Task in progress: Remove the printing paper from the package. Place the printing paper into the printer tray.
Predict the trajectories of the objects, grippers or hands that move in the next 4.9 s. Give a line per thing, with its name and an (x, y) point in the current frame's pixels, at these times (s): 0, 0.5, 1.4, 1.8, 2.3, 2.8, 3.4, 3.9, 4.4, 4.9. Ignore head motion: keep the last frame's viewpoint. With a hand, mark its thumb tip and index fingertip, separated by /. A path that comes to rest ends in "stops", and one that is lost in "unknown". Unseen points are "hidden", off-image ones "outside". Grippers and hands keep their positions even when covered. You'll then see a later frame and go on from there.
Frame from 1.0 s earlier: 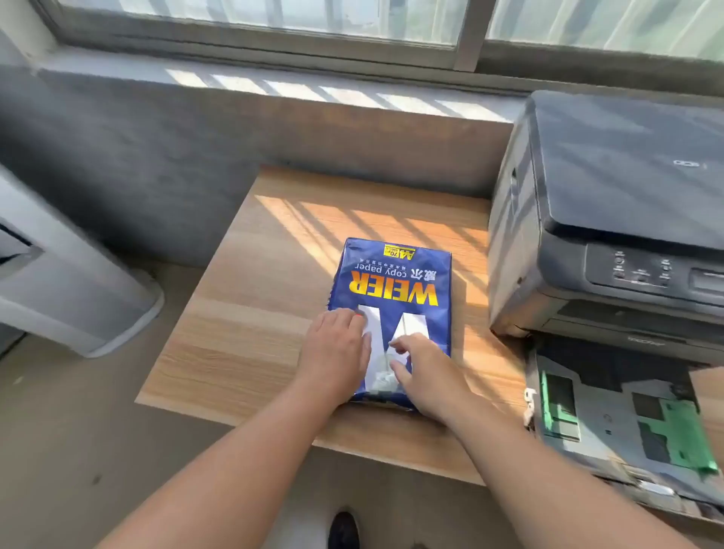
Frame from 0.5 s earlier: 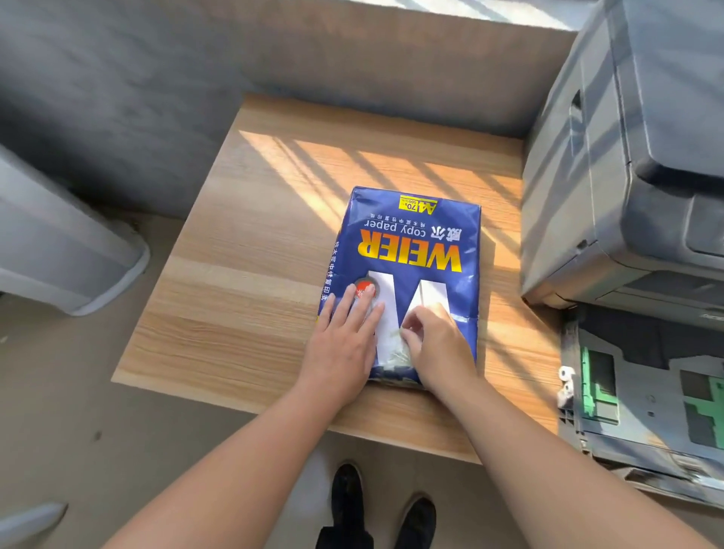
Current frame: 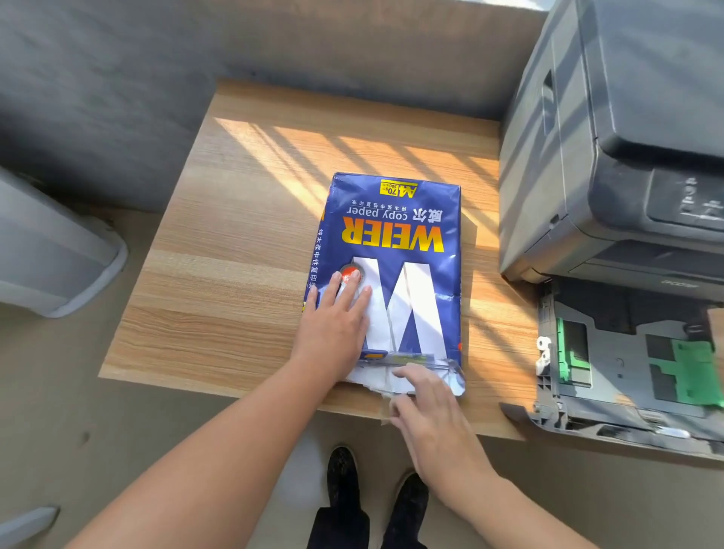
blue copy paper package: (389, 272) (388, 273) (383, 271) (379, 274) (381, 272) (377, 267) (380, 255) stops
stack of white paper: hidden hidden hidden hidden (377, 389) (370, 411) (420, 494) (414, 425) (552, 437) outside
left hand: (365, 315)/(366, 282) (362, 317)/(364, 285) (377, 344)/(364, 291) (362, 330)/(356, 291) (353, 322)/(352, 289) (351, 321)/(349, 287) (307, 318)/(305, 292) (316, 411)/(299, 346) (457, 426)/(439, 366) (670, 448)/(657, 395)
right hand: (399, 419)/(402, 417) (432, 385)/(452, 361) (431, 367)/(438, 359) (422, 390)/(414, 367) (432, 388)/(418, 378) (430, 388)/(424, 372) outside/(497, 497) (501, 446)/(492, 397) (635, 456)/(628, 399) outside

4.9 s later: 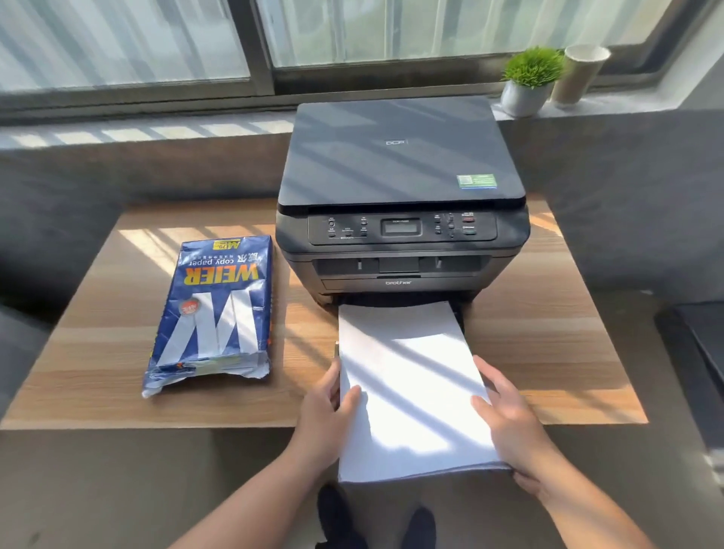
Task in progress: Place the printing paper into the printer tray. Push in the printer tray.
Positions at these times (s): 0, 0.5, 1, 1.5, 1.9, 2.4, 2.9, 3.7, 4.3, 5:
stack of white paper: (412, 385) (405, 340) (383, 315) (390, 292) (390, 280) (388, 277) (388, 277) (388, 277) (388, 277) hidden
printer paper tray: (457, 315) (457, 315) (457, 315) (457, 315) (457, 315) (457, 315) (457, 315) (404, 354) (400, 331) (396, 299)
left hand: (356, 392)/(349, 357) (360, 368)/(341, 347) (362, 360)/(344, 339) (360, 366)/(343, 343) (353, 347)/(349, 338) (351, 347)/(354, 345) (340, 352)/(343, 321) (364, 351)/(354, 330) (367, 390)/(368, 372) (367, 330)/(363, 304)
right hand: (476, 399)/(467, 360) (463, 375)/(458, 343) (462, 371)/(459, 343) (447, 331)/(447, 303) (455, 334)/(465, 319) (460, 345)/(462, 348) (458, 346)/(458, 350) (459, 345)/(458, 351) (437, 391)/(429, 373) (413, 328)/(412, 303)

